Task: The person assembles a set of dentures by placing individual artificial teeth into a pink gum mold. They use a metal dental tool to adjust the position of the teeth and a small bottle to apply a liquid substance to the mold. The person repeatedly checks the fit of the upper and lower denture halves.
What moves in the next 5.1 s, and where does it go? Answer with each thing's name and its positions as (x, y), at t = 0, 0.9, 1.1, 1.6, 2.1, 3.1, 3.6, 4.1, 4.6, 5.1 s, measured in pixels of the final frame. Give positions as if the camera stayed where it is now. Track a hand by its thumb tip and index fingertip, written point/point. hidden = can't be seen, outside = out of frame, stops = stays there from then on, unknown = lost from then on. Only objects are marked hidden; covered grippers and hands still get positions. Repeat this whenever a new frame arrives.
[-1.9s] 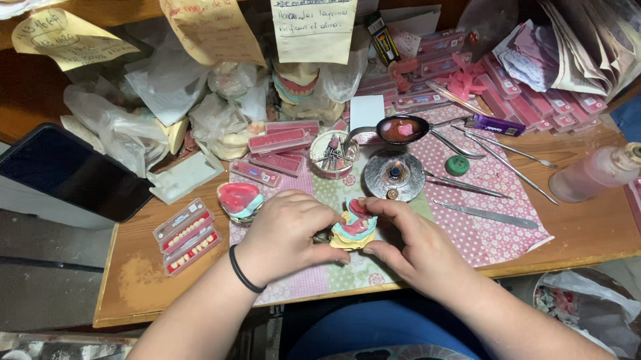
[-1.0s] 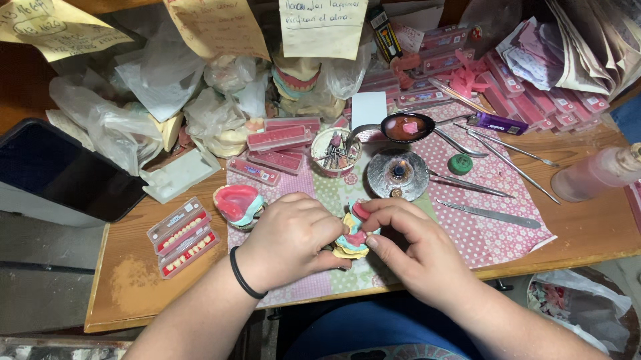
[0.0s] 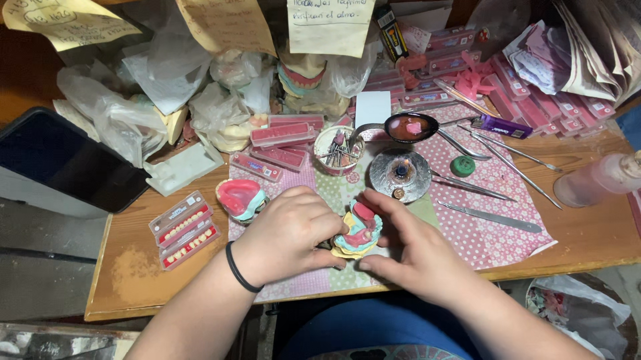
brass articulator with upper and lower denture molds: (340, 232) (302, 214) (300, 216) (304, 220) (316, 221) (294, 216) (297, 209) stops
left hand: (350, 267)/(335, 233) (265, 222)/(217, 183) (259, 215)/(220, 158) (317, 175)/(295, 137) (319, 180)/(326, 146) (268, 214)/(203, 167) (364, 248)/(357, 244) (364, 247)/(355, 254) (362, 250)/(354, 251) (369, 258)/(353, 252)
right hand: (360, 264)/(365, 194) (362, 261)/(373, 191) (362, 265)/(371, 194) (361, 269)/(371, 195) (360, 270)/(360, 216) (358, 261)/(358, 207) (365, 252)/(362, 238) stops

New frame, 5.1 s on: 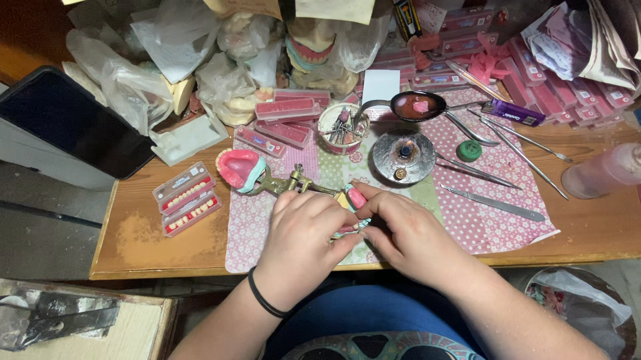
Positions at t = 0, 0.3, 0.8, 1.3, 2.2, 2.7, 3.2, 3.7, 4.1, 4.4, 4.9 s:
brass articulator with upper and lower denture molds: (294, 182) (294, 181) (293, 183) (292, 183) (295, 182) (303, 182) (305, 179) (295, 186) (290, 197) (290, 198) (303, 200)
left hand: (363, 236)/(348, 229) (360, 232)/(352, 227) (355, 233)/(348, 223) (359, 235)/(350, 220) (342, 252)/(333, 210) (342, 223)/(336, 198) (343, 219)/(339, 193) (348, 242)/(338, 220) (266, 207)/(212, 173) (258, 200)/(215, 172) (291, 173)/(269, 135)
right hand: (362, 231)/(361, 220) (361, 231)/(363, 218) (360, 231)/(361, 219) (361, 232)/(362, 219) (362, 232)/(359, 212) (363, 220)/(365, 178) (370, 217)/(366, 176) (367, 230)/(365, 204) (429, 202)/(435, 192) (473, 190)/(472, 179) (500, 182)/(476, 171)

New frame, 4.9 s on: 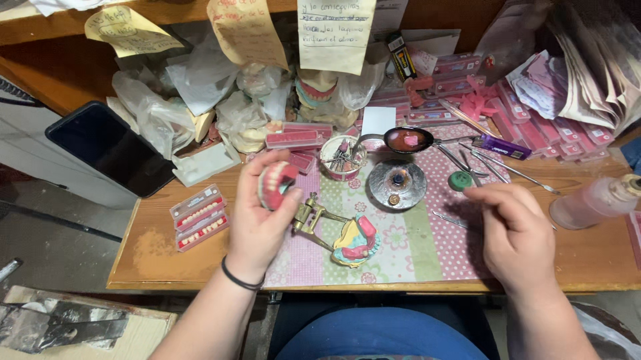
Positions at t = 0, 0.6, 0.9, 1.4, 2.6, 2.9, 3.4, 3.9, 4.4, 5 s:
brass articulator with upper and lower denture molds: (309, 216) (341, 225) (337, 237) (316, 244) (317, 254) (318, 256) (317, 257) (318, 258) (317, 258) (317, 253)
metal dental wax carving tool: (481, 198) (460, 198) (460, 197) (454, 196) (430, 229) (426, 229) (416, 230) (401, 221) (394, 229) (404, 239)
left hand: (299, 191)/(281, 158) (362, 193)/(373, 161) (376, 197)/(386, 168) (370, 201)/(376, 180) (375, 206)/(378, 195) (374, 208)/(377, 196) (368, 206)/(373, 194) stops
right hand: (492, 206)/(469, 196) (439, 198)/(434, 180) (455, 191)/(436, 181) (460, 193)/(442, 185) (420, 225)/(409, 217) (415, 222)/(404, 216) (402, 217)/(384, 221) (402, 221)/(384, 221) (392, 227)/(372, 226) (389, 233)/(370, 229)

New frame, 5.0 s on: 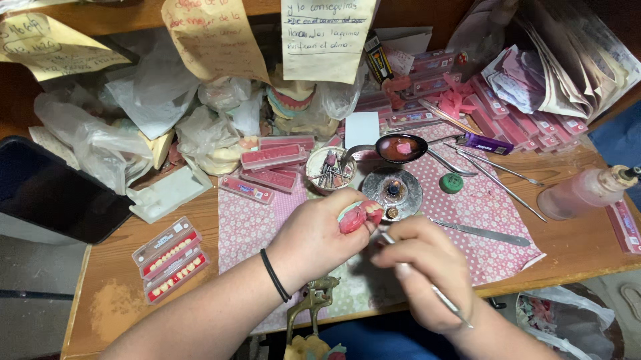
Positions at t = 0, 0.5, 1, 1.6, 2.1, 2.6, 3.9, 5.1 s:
metal dental wax carving tool: (425, 275) (406, 263) (417, 259) (409, 268) (430, 231) (384, 235) (446, 146) (513, 208)
left hand: (367, 227)/(368, 213) (363, 230)/(370, 212) (363, 227)/(370, 210) (363, 230)/(371, 208) (361, 232)/(358, 206) (364, 233)/(357, 211) (364, 232)/(354, 201) (352, 239)/(357, 204)
right hand: (404, 267)/(378, 261) (392, 260)/(375, 267) (403, 249)/(391, 266) (393, 261)/(378, 271) (393, 241)/(395, 217) (371, 227)/(370, 230) (408, 137)/(436, 114) (498, 195)/(471, 178)

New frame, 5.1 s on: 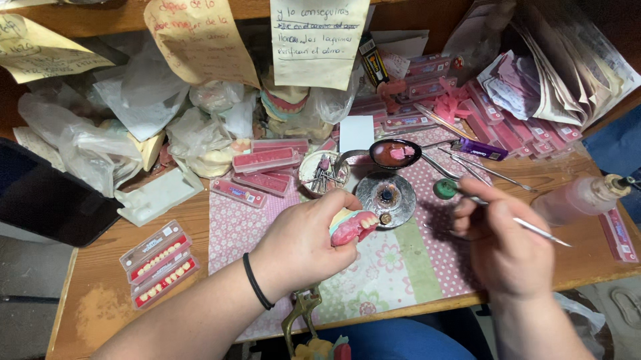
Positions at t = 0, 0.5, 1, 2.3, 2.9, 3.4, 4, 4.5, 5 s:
brass articulator with upper and lower denture molds: (303, 301) (309, 296) (309, 300) (313, 299) (315, 297) (314, 295) (314, 292) (313, 290) (309, 292)
metal dental wax carving tool: (509, 217) (444, 228) (404, 277) (410, 275) (407, 252) (399, 255) (405, 250) (455, 265) (368, 229)
left hand: (347, 246)/(352, 209) (349, 242)/(357, 207) (350, 237)/(354, 209) (352, 235)/(360, 209) (354, 235)/(358, 208) (355, 235)/(358, 208) (353, 232)/(357, 203) (353, 234)/(358, 205) (347, 239)/(350, 219)
right hand: (494, 204)/(466, 185) (447, 228)/(424, 200) (390, 273)/(367, 257) (396, 268)/(379, 269) (405, 243)/(393, 248) (394, 254)/(379, 253) (400, 249)/(386, 250) (437, 250)/(413, 239) (355, 219)/(353, 228)

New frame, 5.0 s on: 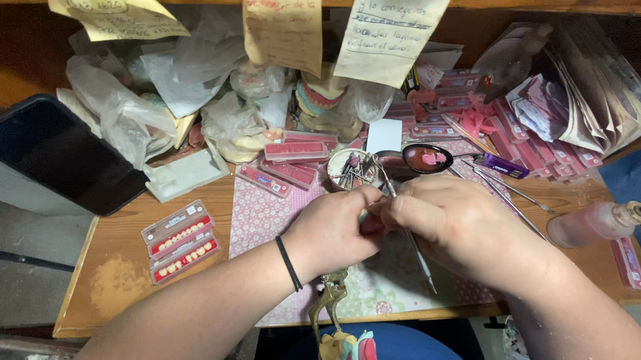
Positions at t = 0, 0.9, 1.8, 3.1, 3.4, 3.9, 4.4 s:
brass articulator with upper and lower denture molds: (333, 284) (331, 285) (331, 281) (346, 278) (348, 277) (353, 282) (355, 294)
metal dental wax carving tool: (406, 226) (403, 228) (498, 147) (477, 222) stops
translucent pink squeeze bottle with nozzle: (591, 225) (591, 225) (591, 225) (591, 225) (591, 225) (573, 247) (412, 263)
left hand: (376, 236)/(379, 217) (382, 241)/(368, 223) (377, 230)/(380, 202) (362, 241)/(393, 199) (370, 243)/(384, 210) (375, 243)/(379, 211) (379, 243)/(385, 207)
right hand: (397, 214)/(394, 223) (384, 221)/(384, 225) (454, 146)/(476, 143) (495, 233)/(495, 224) (638, 231)/outside (536, 243)/(615, 233) (389, 291)/(426, 244)

